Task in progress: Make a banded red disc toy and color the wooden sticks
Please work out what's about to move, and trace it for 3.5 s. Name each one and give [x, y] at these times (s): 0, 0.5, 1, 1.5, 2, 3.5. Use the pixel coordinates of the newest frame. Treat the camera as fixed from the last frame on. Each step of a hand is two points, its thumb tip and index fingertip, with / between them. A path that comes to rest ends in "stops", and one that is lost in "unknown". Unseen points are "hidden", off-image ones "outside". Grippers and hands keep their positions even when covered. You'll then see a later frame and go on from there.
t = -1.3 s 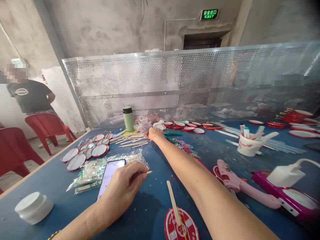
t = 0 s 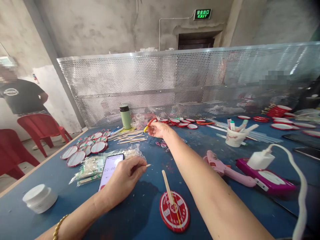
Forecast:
orange and yellow scissors: hidden [157, 119] [160, 126] [159, 136] [167, 168] [164, 131]
small thin wooden stick piece: [148, 165] [147, 163] [149, 168] [138, 155] [145, 141] [147, 167]
left hand: [145, 166]/[146, 171] [144, 164]/[144, 169] [146, 169]/[146, 173] [142, 154]/[138, 157] [148, 142]/[145, 146] [152, 168]/[147, 170]

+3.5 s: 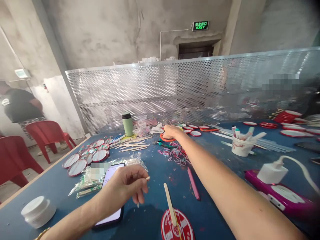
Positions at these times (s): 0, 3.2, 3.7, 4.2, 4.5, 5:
orange and yellow scissors: [166, 138] [158, 137] stops
small thin wooden stick piece: [147, 179] [161, 189] [160, 189] stops
left hand: [153, 180]/[148, 181] [157, 186]/[157, 193] [155, 187]/[157, 194] [153, 188]/[156, 196] stops

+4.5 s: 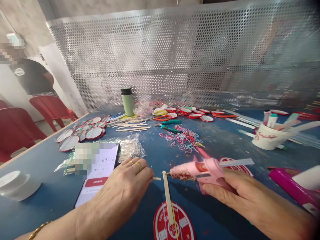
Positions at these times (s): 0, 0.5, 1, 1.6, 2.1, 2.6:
right hand: [203, 183]/[196, 174] [201, 182]/[195, 169] [201, 182]/[196, 168] [201, 181]/[196, 170] [201, 183]/[202, 185] [200, 183]/[205, 189]

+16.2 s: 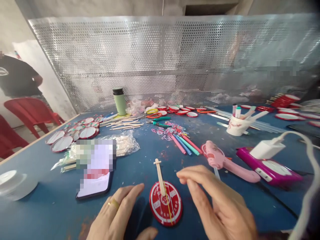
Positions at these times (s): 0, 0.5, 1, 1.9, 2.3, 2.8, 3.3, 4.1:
right hand: [195, 186]/[181, 184] [183, 168]/[175, 169] [164, 156]/[159, 156] [166, 153]/[164, 157] [167, 152]/[164, 156] [169, 148]/[167, 152] [178, 135]/[177, 139] [207, 162]/[208, 173]

